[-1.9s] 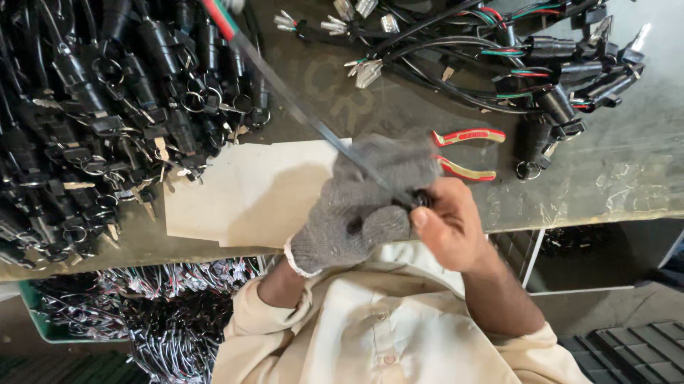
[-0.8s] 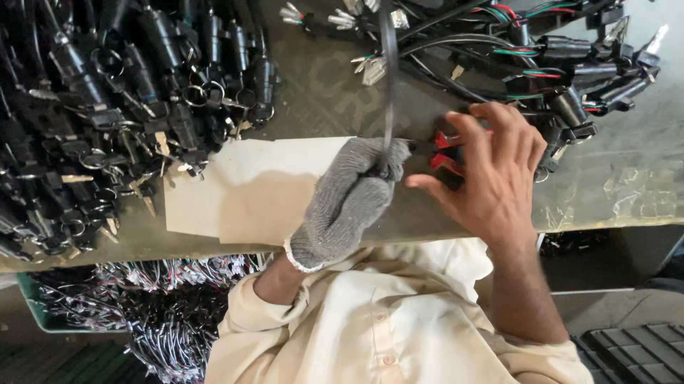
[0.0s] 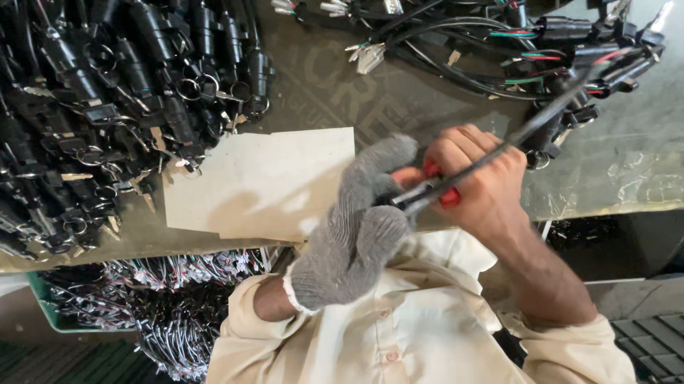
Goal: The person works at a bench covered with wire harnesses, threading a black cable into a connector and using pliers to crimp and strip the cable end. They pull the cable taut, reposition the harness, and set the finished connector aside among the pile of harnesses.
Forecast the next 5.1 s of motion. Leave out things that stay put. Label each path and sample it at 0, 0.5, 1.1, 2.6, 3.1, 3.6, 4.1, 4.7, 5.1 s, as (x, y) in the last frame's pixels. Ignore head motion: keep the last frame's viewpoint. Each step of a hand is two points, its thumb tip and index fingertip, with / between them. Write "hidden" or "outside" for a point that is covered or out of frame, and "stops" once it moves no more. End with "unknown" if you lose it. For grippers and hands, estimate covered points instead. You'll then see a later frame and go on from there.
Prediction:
red and yellow pliers: (439, 185) (425, 192) (422, 206) (432, 147) stops
black key switch with cable: hidden hidden hidden hidden (441, 174) (394, 241) (416, 216) (426, 207) (389, 173)
left hand: (419, 244)/(419, 177) (404, 220)/(386, 154) (384, 206)/(395, 163) (354, 153)/(337, 102) (445, 202)/(442, 159) (404, 202)/(418, 155) (420, 242)/(434, 214) (427, 206)/(430, 201) (399, 182)/(380, 154)
right hand: (398, 174)/(436, 164) (405, 193)/(418, 172) (408, 209)/(417, 180) unknown

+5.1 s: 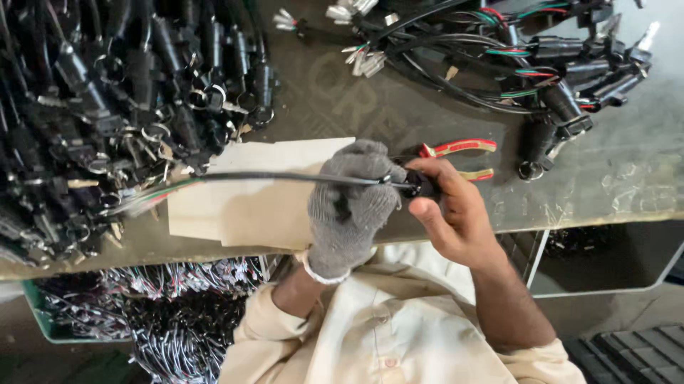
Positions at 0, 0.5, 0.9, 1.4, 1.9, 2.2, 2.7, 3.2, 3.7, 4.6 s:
red and yellow pliers: (431, 154) (431, 154) (431, 154) (431, 154) (431, 154) (431, 154) (505, 167) (434, 186) (429, 194) (426, 213)
black key switch with cable: (390, 182) (400, 201) (400, 193) (380, 199) (396, 180) (344, 148) (407, 180) (405, 205) (398, 198) (415, 191)
left hand: (400, 191)/(382, 164) (420, 219)/(409, 185) (419, 204)/(422, 170) (402, 228)/(411, 190) (408, 204)/(415, 183) (345, 163)/(361, 140) (394, 202)/(404, 180) (385, 236)/(383, 211) (408, 229)/(392, 159) (385, 213)/(394, 171)
right hand: (416, 206)/(412, 173) (424, 204)/(417, 175) (429, 197)/(411, 187) (403, 213)/(369, 206) (417, 209)/(412, 170) (387, 228)/(430, 155) (482, 192)/(469, 177) (399, 194)/(429, 169) (422, 204)/(424, 169) (410, 225)/(418, 192)

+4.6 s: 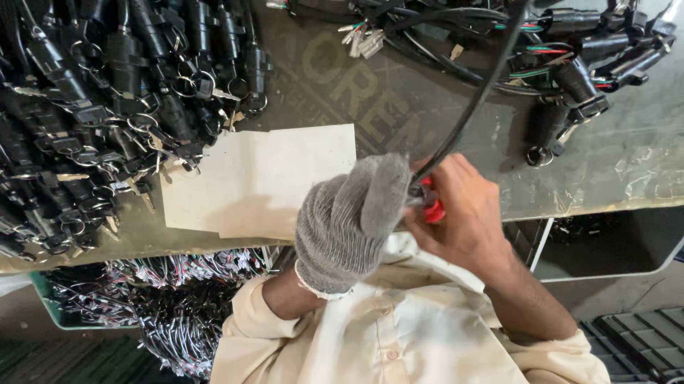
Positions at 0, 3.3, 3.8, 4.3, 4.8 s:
red and yellow pliers: (429, 201) (446, 142) stops
left hand: (386, 202)/(394, 158) (399, 178)/(395, 132) (420, 138)/(423, 72) (454, 86)/(473, 3) (430, 220)/(432, 180)
right hand: (412, 213)/(420, 180) outside unknown

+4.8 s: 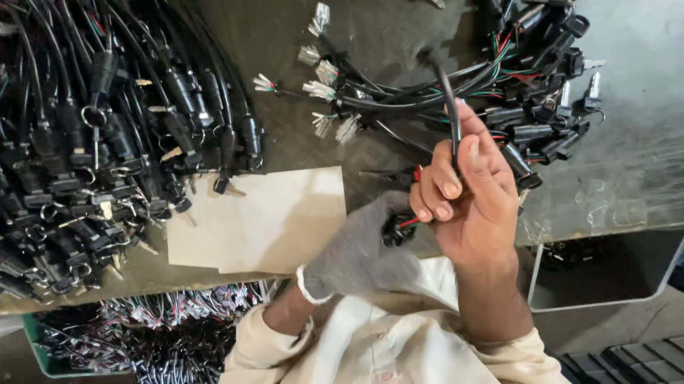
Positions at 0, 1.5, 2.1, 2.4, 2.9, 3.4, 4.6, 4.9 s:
black key switch with cable: (411, 222) (299, 188) (453, 257) (375, 176) (387, 207) (392, 193) (383, 235) (406, 191)
left hand: (414, 250)/(414, 213) (318, 206)/(339, 193) (457, 287)/(456, 246) (362, 197)/(385, 179) (382, 228)/(370, 190) (403, 208)/(360, 142) (407, 263)/(414, 233) (405, 218)/(412, 190)
right hand: (482, 150)/(449, 120) (375, 219)/(388, 211) outside/(601, 190) (435, 184)/(412, 156) (420, 212)/(417, 175) (419, 202)/(420, 177) (422, 256)/(380, 215) (424, 222)/(432, 180)

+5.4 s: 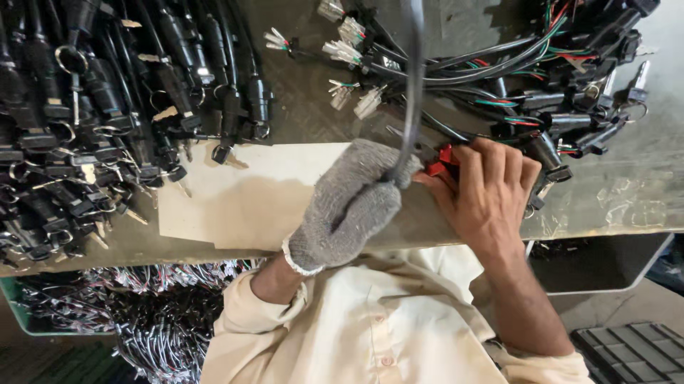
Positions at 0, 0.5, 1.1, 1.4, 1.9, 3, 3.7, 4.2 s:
red and yellow pliers: (442, 163) (437, 188) (433, 186) (428, 196) (435, 203) (439, 211) (429, 166) (429, 166)
black key switch with cable: (398, 174) (413, 204) (402, 200) (396, 198) (408, 209) (417, 235) hidden hidden
left hand: (390, 193)/(397, 173) (393, 208)/(409, 162) (378, 219)/(381, 167) (387, 218)/(384, 158) (398, 232)/(396, 164) (406, 269)/(424, 199) (236, 130)/(128, 72) (395, 186)/(390, 142)
right hand: (417, 178)/(457, 146) (423, 184)/(433, 161) (391, 179)/(438, 172) (410, 205)/(419, 172) (414, 200)/(432, 184) (387, 206)/(427, 194) (449, 136)/(476, 105) outside

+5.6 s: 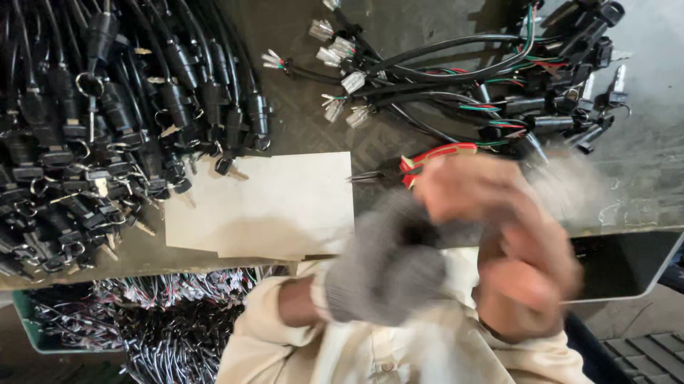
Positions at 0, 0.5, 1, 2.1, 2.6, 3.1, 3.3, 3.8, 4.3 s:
black key switch with cable: (433, 233) (471, 276) (382, 189) (391, 192) (403, 179) (408, 187) (408, 187) (399, 197) (362, 182)
left hand: (439, 262)/(445, 224) (457, 299)/(457, 287) (386, 207)/(387, 179) (404, 206)/(392, 168) (402, 194)/(384, 145) (404, 215)/(402, 170) (407, 220)/(417, 178) (407, 221)/(412, 205) (360, 194)/(368, 168)
right hand: (490, 251)/(461, 213) outside/(643, 250) (409, 211)/(393, 188) (417, 199)/(415, 169) (418, 195)/(419, 165) (417, 203)/(398, 193) (409, 201)/(387, 192) (414, 225)/(392, 185) (402, 203)/(428, 151)

